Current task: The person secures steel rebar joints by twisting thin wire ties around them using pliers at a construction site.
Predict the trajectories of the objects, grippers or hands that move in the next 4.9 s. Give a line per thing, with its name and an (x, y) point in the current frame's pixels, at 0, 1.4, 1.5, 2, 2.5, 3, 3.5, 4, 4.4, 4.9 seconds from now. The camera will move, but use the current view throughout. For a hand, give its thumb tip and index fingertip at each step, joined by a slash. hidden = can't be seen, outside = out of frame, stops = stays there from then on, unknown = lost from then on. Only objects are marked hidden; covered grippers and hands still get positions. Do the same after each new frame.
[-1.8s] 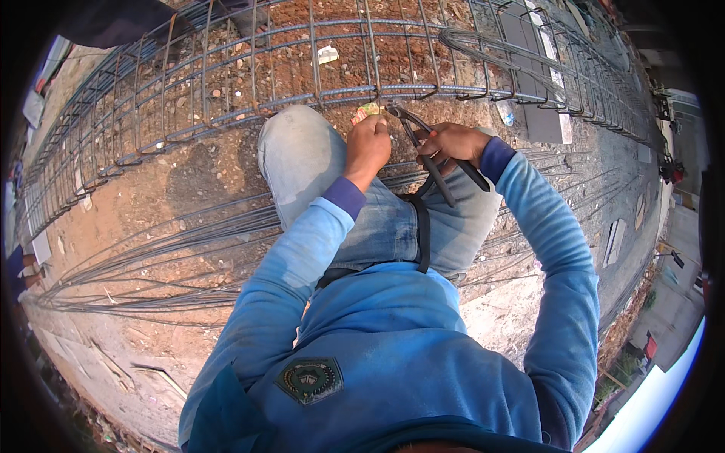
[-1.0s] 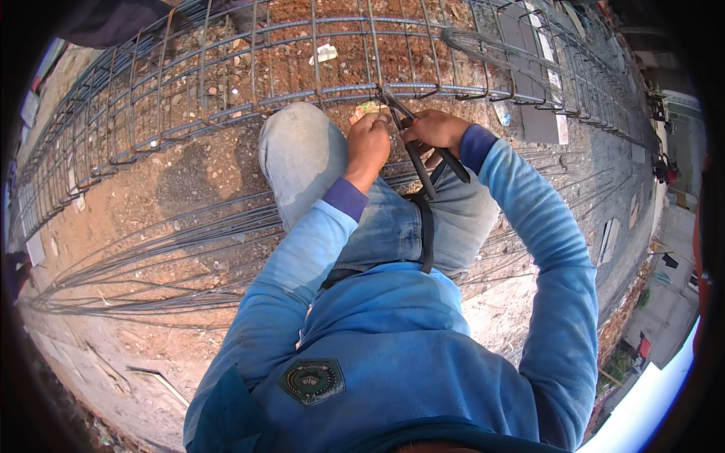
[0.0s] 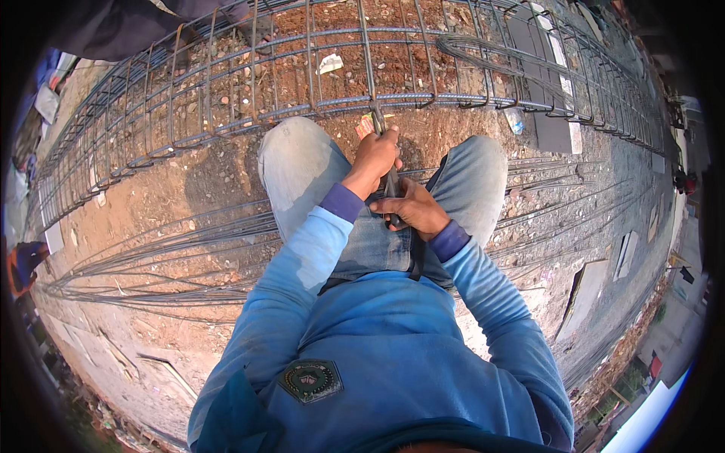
black pliers with orange bands: (386, 156) (403, 150) (398, 154) (392, 152) (396, 149) (379, 140) (365, 107) (383, 82) (397, 84) (397, 85)
single thin tie wire: hidden hidden hidden hidden hidden hidden hidden (305, 189) (341, 50) (431, 23)
left hand: (399, 128)/(399, 143) (408, 121)/(408, 127) (404, 120)/(404, 125) (399, 118)/(404, 123) (399, 112)/(402, 120) (345, 139)/(358, 148) (300, 151)/(329, 145) (253, 114)/(283, 104) outside outside/(428, 2)
right hand: (380, 190)/(382, 192) (407, 186)/(422, 175) (402, 187)/(413, 178) (385, 187)/(381, 191) (386, 183)/(387, 188) (400, 165)/(407, 148) (401, 109)/(380, 86) (412, 96)/(395, 72) (412, 84)/(409, 58) (442, 27)/(425, 22)

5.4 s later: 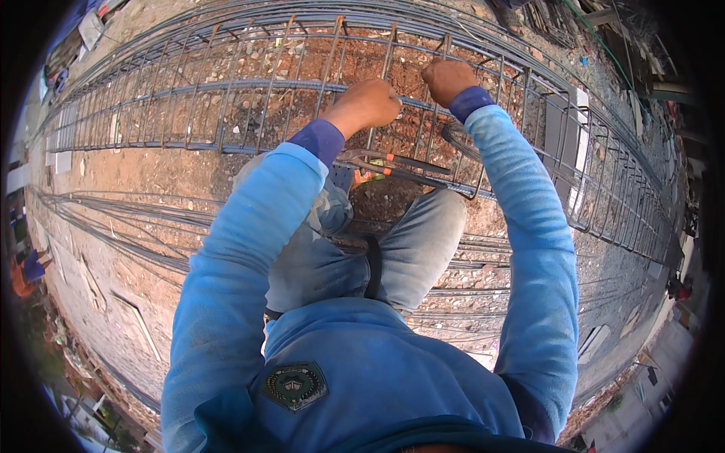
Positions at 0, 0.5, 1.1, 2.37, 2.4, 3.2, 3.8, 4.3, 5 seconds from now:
black pliers with orange bands: (389, 164) (389, 164) (389, 164) (389, 164) (389, 164) (389, 164) (389, 164) (389, 164) (457, 100)
single thin tie wire: (411, 88) (404, 104) (377, 90) (384, 93) (383, 93) (381, 96) (377, 92) (382, 96) (376, 102)
left hand: (394, 102)/(384, 104) (401, 115)/(398, 123) (359, 92)/(359, 91) (383, 71)/(379, 90) (383, 70)/(380, 89) (375, 94)/(367, 97) (377, 95)/(367, 93) (376, 92)/(371, 91) (384, 108)/(398, 120)
right hand: (436, 79)/(434, 80) (409, 93)/(404, 95) (386, 91)/(387, 89) (371, 107)/(389, 96) (371, 109)/(389, 95) (395, 109)/(400, 108) (390, 89)/(394, 87) (391, 107)/(396, 105) (447, 115)/(444, 92)

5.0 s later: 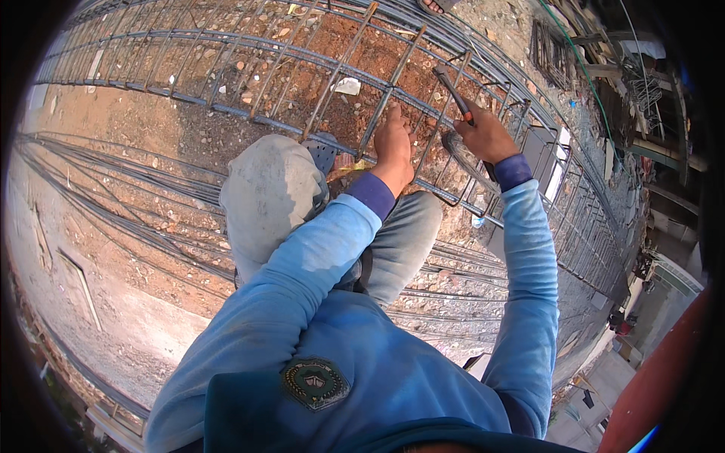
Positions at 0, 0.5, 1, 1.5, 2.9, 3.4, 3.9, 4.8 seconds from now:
black pliers with orange bands: (467, 114) (440, 83) (439, 97) (446, 91) (445, 50) (450, 106) (437, 113) (430, 129)
left hand: (395, 103)/(404, 117) (417, 84)/(433, 97) (413, 83)/(433, 89) (422, 80)/(446, 88) (447, 76)/(477, 98) (438, 79)/(461, 88) (425, 84)/(440, 100) (433, 100)/(443, 113)
right hand: (453, 125)/(453, 103) (462, 96)/(439, 76) (457, 108)/(448, 94) (484, 101)/(469, 82) (477, 25)/(456, 25) (479, 127)/(483, 136) (453, 133)/(452, 126) (437, 179)/(458, 149)

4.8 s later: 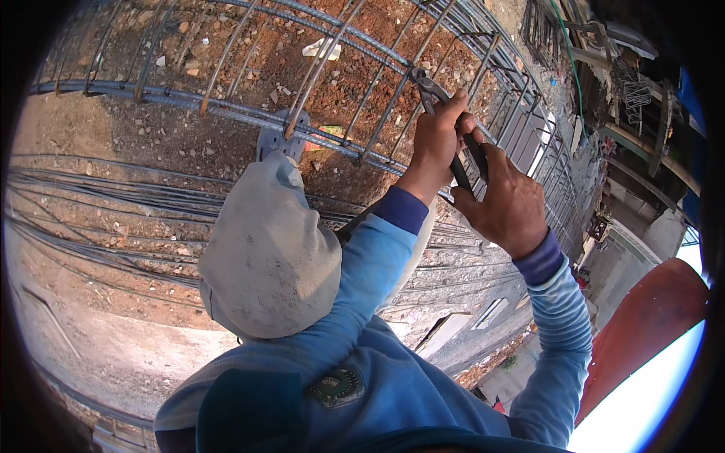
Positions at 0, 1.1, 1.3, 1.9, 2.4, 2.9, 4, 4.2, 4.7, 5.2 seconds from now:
black pliers with orange bands: (455, 130) (456, 125) (429, 143) (467, 117) (463, 115) (471, 122) (464, 126) (471, 107) (467, 112) (485, 204)
left hand: (462, 93)/(470, 110) (438, 63)/(464, 89) (418, 82)/(430, 99) (472, 83)/(468, 106) (469, 81)/(470, 98) (471, 83)/(476, 94) (451, 82)/(473, 80) (458, 66)/(478, 78) (471, 71)/(472, 99) (495, 160)/(477, 133)
right hand: (459, 193)/(483, 157) (466, 157)/(456, 163) (425, 180)/(421, 185) (497, 170)/(492, 149) (488, 146)/(494, 133) (481, 149)/(486, 167) (476, 157)/(482, 164) (506, 147)/(516, 124) (496, 141)/(504, 134) (464, 219)/(458, 211)

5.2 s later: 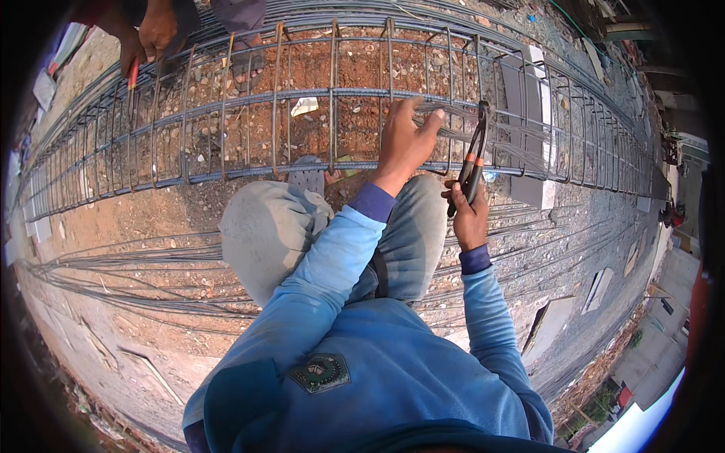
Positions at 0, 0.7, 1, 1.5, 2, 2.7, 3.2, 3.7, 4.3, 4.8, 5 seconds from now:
black pliers with orange bands: (473, 160) (467, 214) (499, 198) (452, 167) (481, 165) (463, 165) (514, 87) (520, 98) (506, 64) (500, 64) (517, 54)
bundle of thin tie wires: (470, 135) (485, 135) (504, 88) (422, 109) (374, 146) (357, 152) (353, 159) (462, 78) (450, 84) stops
left hand: (440, 115)/(420, 103) (430, 138)/(424, 103) (436, 138)/(415, 121) (357, 212)/(346, 208) (327, 246)/(321, 247) (318, 252)/(315, 251) (320, 262)/(316, 259) (470, 162)/(468, 161) (472, 129)/(480, 132) (477, 134)/(486, 141) (473, 136)/(482, 141)
right hand: (456, 183)/(455, 180) (446, 234)/(458, 219) (476, 214)/(487, 204) (443, 174)/(439, 181) (469, 177)/(465, 181) (468, 184)/(466, 176) (502, 86)/(508, 89) (513, 117)/(512, 121) (521, 87)/(527, 80) (507, 93)/(510, 93) (504, 84)/(507, 81)

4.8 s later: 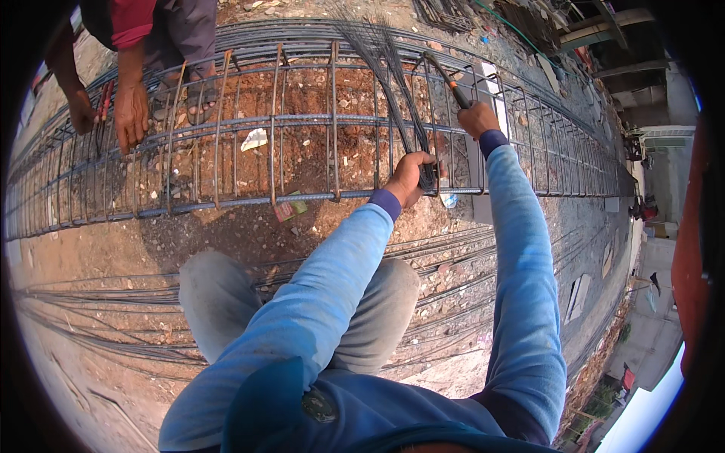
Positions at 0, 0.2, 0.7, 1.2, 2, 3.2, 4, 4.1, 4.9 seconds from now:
black pliers with orange bands: (451, 83) (468, 69) (465, 165) (448, 153) (416, 159) stops
bundle of thin tie wires: (402, 104) (399, 106) (395, 128) (297, 197) (321, 189) (328, 201) (326, 203) (326, 204) (372, 143)
single thin tie wire: hidden hidden hidden hidden hidden hidden (327, 297) (327, 297) (375, 297)
left hand: (430, 156)/(440, 162) (426, 159)/(437, 163) (415, 185)/(421, 192) (284, 286)/(290, 294) (285, 296)/(297, 303) (308, 225)/(332, 263) (326, 250)/(331, 272) (325, 250)/(330, 273) (365, 221)/(359, 221)
right hand: (459, 111)/(463, 111) (456, 102)/(459, 99) (446, 186)/(454, 190) (432, 183)/(433, 185) (404, 187)/(416, 177) (350, 295)/(348, 297) (344, 301)/(356, 288) (344, 302)/(357, 286) (370, 342)/(366, 333)

